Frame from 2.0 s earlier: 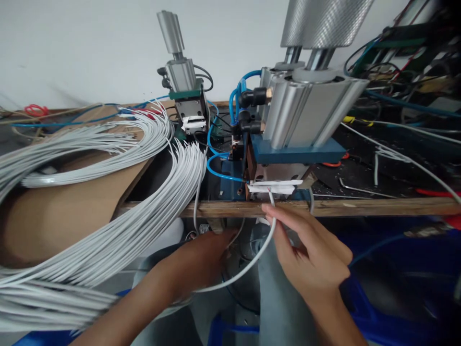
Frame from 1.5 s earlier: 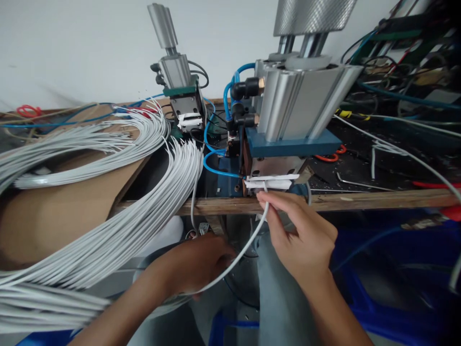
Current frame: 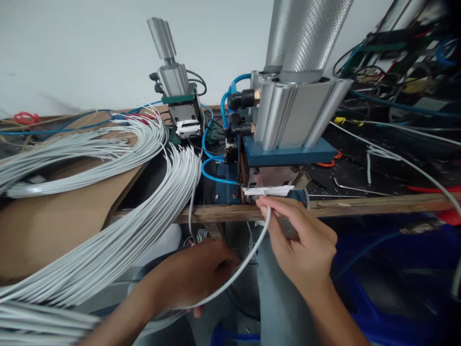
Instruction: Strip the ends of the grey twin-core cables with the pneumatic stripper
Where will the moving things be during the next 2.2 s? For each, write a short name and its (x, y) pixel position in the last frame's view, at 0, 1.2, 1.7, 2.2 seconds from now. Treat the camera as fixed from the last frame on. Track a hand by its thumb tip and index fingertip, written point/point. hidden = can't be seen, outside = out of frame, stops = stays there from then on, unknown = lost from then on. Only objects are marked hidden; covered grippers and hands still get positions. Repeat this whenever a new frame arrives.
bundle of grey cables: (54, 281) (10, 316) (89, 277) outside
grey twin-core cable: (241, 267) (261, 306) hidden hidden
left hand: (224, 271)/(231, 288) (236, 319)/(235, 332) (223, 314)/(221, 308) (132, 283)/(141, 249)
right hand: (268, 212)/(259, 201) (275, 280)/(261, 265) unknown

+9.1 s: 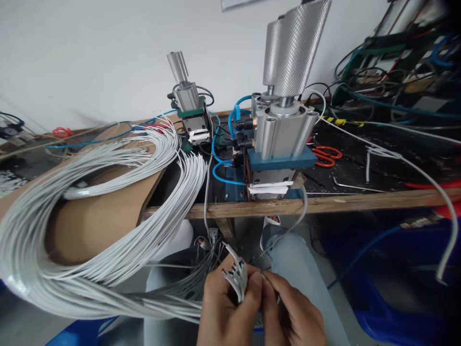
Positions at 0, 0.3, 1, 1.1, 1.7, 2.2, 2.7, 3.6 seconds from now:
bundle of grey cables: (76, 288) (68, 288) (72, 285) (71, 285) (87, 276) (98, 269) (157, 228) hidden
grey twin-core cable: (261, 322) (257, 322) (260, 321) (262, 318) (265, 303) (267, 283) (261, 241) (253, 234)
left hand: (261, 270)/(262, 288) (264, 268)/(260, 283) (260, 266)/(258, 283) (264, 268)/(264, 276) (269, 249)/(264, 269) (257, 230)/(253, 246) (228, 195)/(217, 207) unknown
right hand: (264, 281)/(251, 278) (263, 279)/(251, 278) (264, 276)/(256, 272) (265, 275)/(258, 271) (266, 263)/(256, 258) (267, 269)/(254, 256) (274, 217)/(269, 201) (268, 202)/(264, 195)

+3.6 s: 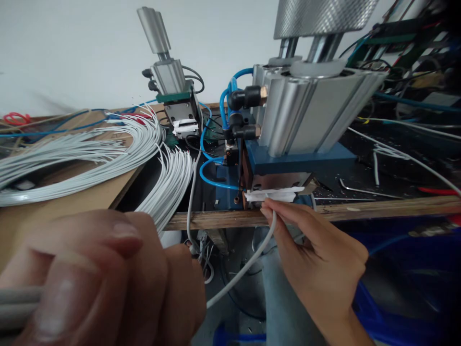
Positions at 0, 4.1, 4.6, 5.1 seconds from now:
right hand: (271, 214)/(266, 205) outside outside outside

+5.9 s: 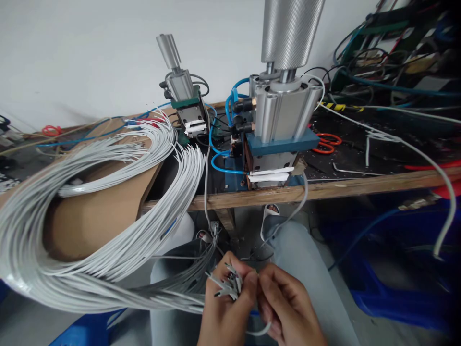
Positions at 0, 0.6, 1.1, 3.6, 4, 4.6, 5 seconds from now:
bundle of grey cables: (76, 284) (73, 283) (81, 281) (101, 264) (103, 262) (147, 224) (164, 208)
grey twin-core cable: (265, 329) (264, 329) (271, 313) (276, 294) (267, 263) (255, 223) (255, 220)
left hand: (259, 269)/(249, 284) (260, 272)/(256, 281) (267, 276)/(260, 284) (272, 251)/(270, 259) (260, 228)/(255, 234) (205, 185)/(198, 184) (212, 178)/(201, 175)
right hand: (261, 271)/(263, 300) (258, 274)/(262, 304) (266, 281)/(278, 311) unknown

